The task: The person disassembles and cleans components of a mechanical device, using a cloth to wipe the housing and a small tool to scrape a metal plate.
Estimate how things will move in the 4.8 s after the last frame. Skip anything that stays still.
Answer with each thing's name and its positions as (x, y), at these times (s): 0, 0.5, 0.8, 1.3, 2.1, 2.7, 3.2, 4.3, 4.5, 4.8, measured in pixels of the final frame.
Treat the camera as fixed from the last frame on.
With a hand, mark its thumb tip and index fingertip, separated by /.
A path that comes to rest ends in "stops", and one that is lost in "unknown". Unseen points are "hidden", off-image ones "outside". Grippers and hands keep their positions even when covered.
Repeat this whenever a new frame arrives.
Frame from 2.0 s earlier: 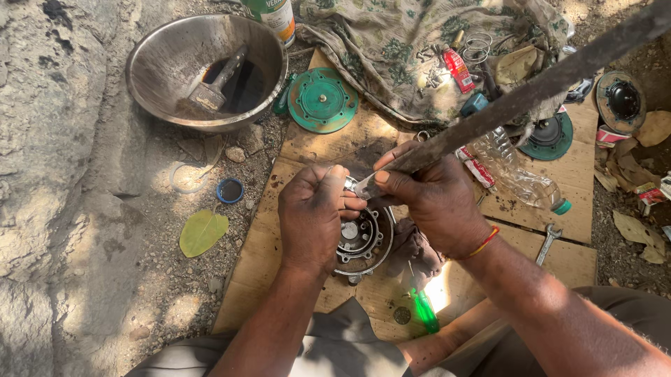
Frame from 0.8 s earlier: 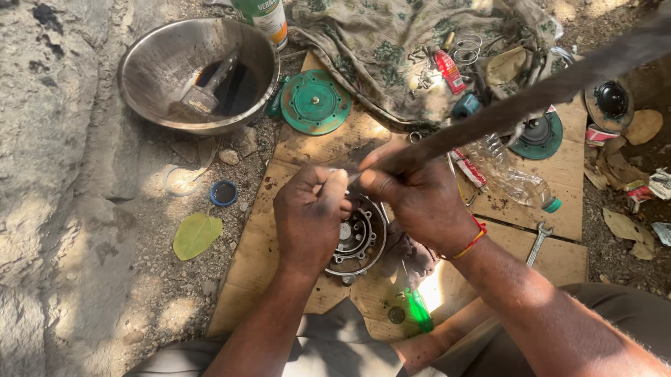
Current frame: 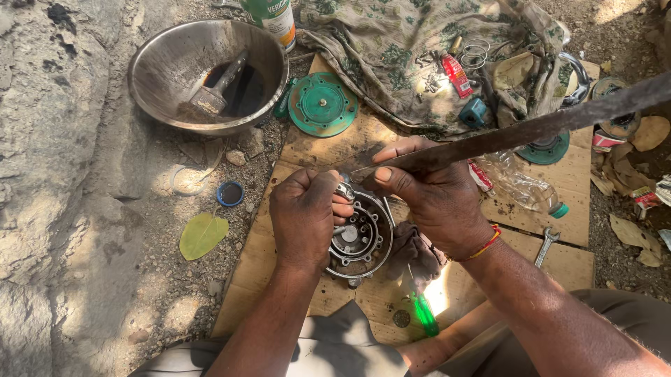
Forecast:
long hacksaw blade: (519, 134) (521, 175) (521, 196) (535, 152) (541, 134) (533, 152) (524, 197) (525, 160) (525, 144) (525, 154)
small metal lever piece: (344, 190) (345, 190) (349, 195) (348, 195) (347, 175) (353, 177) (351, 189) (350, 179) (351, 181) (349, 188)
left hand: (333, 172)/(338, 187) (330, 176)/(339, 187) (332, 176)/(344, 184) (337, 176)/(344, 191) (334, 162)/(331, 167) (344, 164)/(344, 170) (341, 170)/(342, 179) (340, 163)/(340, 173) (341, 164)/(340, 171) (336, 169)/(339, 177)
right hand: (383, 174)/(381, 160) (373, 190)/(371, 177) (368, 195)/(366, 185) (373, 187)/(369, 175) (403, 154)/(406, 142) (384, 173)/(385, 161) (366, 195)/(367, 185) (381, 177)/(382, 162) (381, 174)/(380, 162) (368, 187)/(370, 178)

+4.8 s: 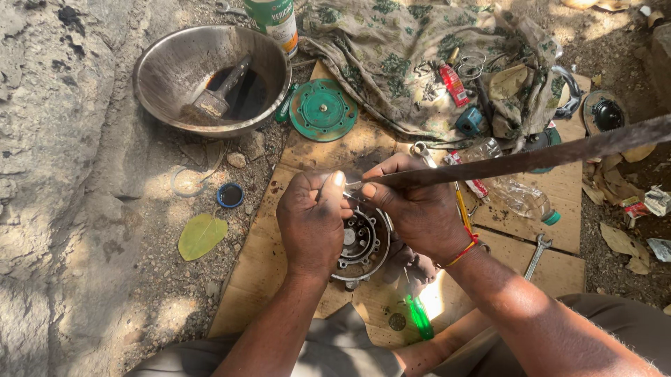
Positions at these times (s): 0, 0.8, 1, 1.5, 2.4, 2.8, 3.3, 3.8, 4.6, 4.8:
long hacksaw blade: (519, 162) (543, 149) (520, 145) (560, 152) (643, 125) outside outside (536, 138) (427, 121) (427, 121)
small metal lever piece: (349, 192) (352, 184) (359, 192) hidden hidden hidden (481, 202) (410, 155) (335, 172) (338, 178)
thin yellow-handled screwdriver: (461, 203) (461, 203) (461, 203) (461, 203) (461, 203) (461, 203) (461, 203) (461, 203) (461, 203) (444, 209)
left hand: (337, 172)/(339, 180) (337, 170)/(337, 177) (344, 172)/(347, 172) (387, 145)/(387, 150) (432, 163)/(435, 154) (463, 156)/(458, 149) (475, 205)/(467, 190) (398, 165)/(399, 154) (329, 171)/(324, 175) (334, 177)/(321, 176)
right hand: (367, 190)/(370, 182) (413, 154)/(410, 142) (418, 149)/(408, 140) (422, 146)/(413, 142) (582, 59)/(575, 51) (614, 98)/(623, 81) (653, 149)/(655, 126) (493, 191)/(518, 167) (445, 182)/(461, 171) (447, 186)/(461, 185)

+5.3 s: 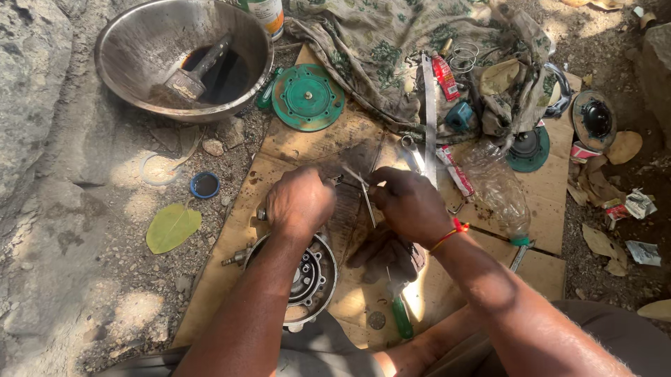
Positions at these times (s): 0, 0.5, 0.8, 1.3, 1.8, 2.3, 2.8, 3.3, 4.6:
thin yellow-handled screwdriver: (380, 197) (388, 195) (402, 152) (395, 164) (371, 170) (365, 166) (376, 147) (395, 149) (398, 136)
right hand: (376, 187)/(372, 182) (380, 193)/(372, 185) (396, 154)/(390, 152) (369, 179)/(371, 174) (352, 179)/(355, 173) (346, 178)/(350, 173) (351, 162)/(358, 159) (368, 157)/(369, 156) (375, 143)/(377, 149)

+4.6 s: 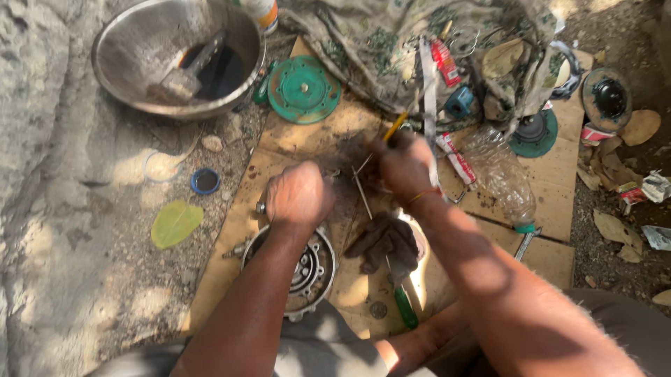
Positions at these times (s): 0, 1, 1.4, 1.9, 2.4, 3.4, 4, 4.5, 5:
thin yellow-handled screwdriver: (394, 128) (381, 205) (376, 199) (377, 196) (375, 191) hidden (372, 190) hidden hidden
right hand: (368, 136)/(372, 142) (380, 215)/(365, 190) (371, 202)/(355, 189) (368, 198)/(353, 185) (363, 193)/(350, 188) (366, 185)/(351, 179) (366, 196)/(355, 183) (358, 188)/(349, 181) (362, 200)/(351, 187)

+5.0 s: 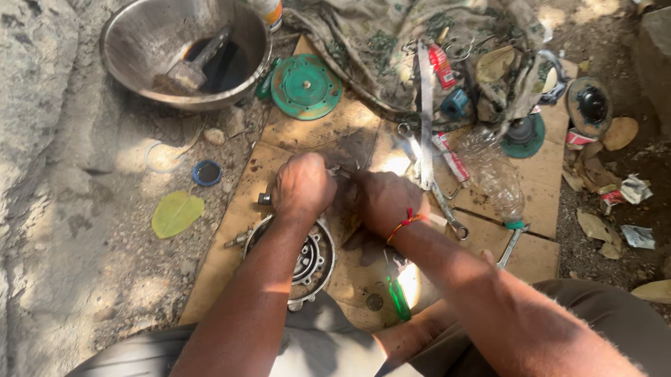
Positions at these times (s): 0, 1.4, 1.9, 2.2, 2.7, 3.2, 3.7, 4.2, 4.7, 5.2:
thin yellow-handled screwdriver: hidden (376, 186) (363, 211) (360, 216) (346, 229) (355, 219) (351, 223) (349, 220) (361, 217) (371, 192)
left hand: (320, 178)/(320, 176) (315, 175)/(313, 171) (318, 174)/(314, 169) (318, 176)/(321, 162) (326, 175)/(329, 161) (322, 173)/(325, 160) (324, 175)/(323, 160) (321, 176)/(323, 160) (321, 173)/(334, 155) (317, 178)/(334, 158)
right hand: (363, 191)/(353, 179) (364, 174)/(358, 171) (347, 191)/(338, 184) (339, 194)/(335, 179) (328, 193)/(330, 177) (349, 178)/(344, 170) (334, 191)/(329, 179) (338, 184)/(332, 178) (339, 176)/(334, 170) (348, 174)/(342, 171)

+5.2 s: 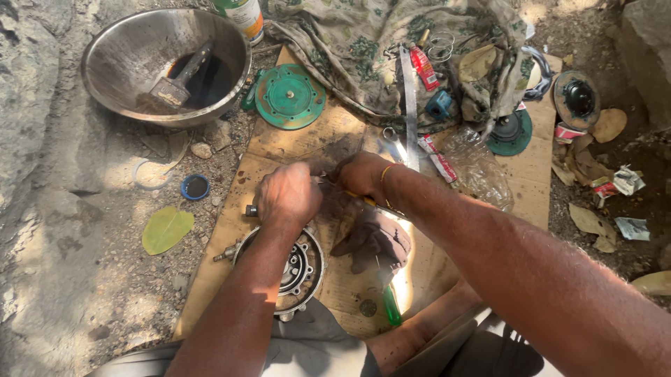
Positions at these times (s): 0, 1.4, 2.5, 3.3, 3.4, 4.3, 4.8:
thin yellow-handled screwdriver: (362, 197) (376, 172) (369, 177) (380, 168) (383, 168) (381, 180) (384, 175)
left hand: (306, 186)/(322, 165) (305, 182)/(315, 169) (309, 173)/(310, 165) (315, 173)/(313, 168) (315, 171)/(312, 165) (307, 178)/(306, 175) (310, 179)/(310, 166)
right hand: (338, 180)/(333, 177) (349, 187)/(341, 180) (353, 181)/(340, 170) (353, 176)/(348, 170) stops

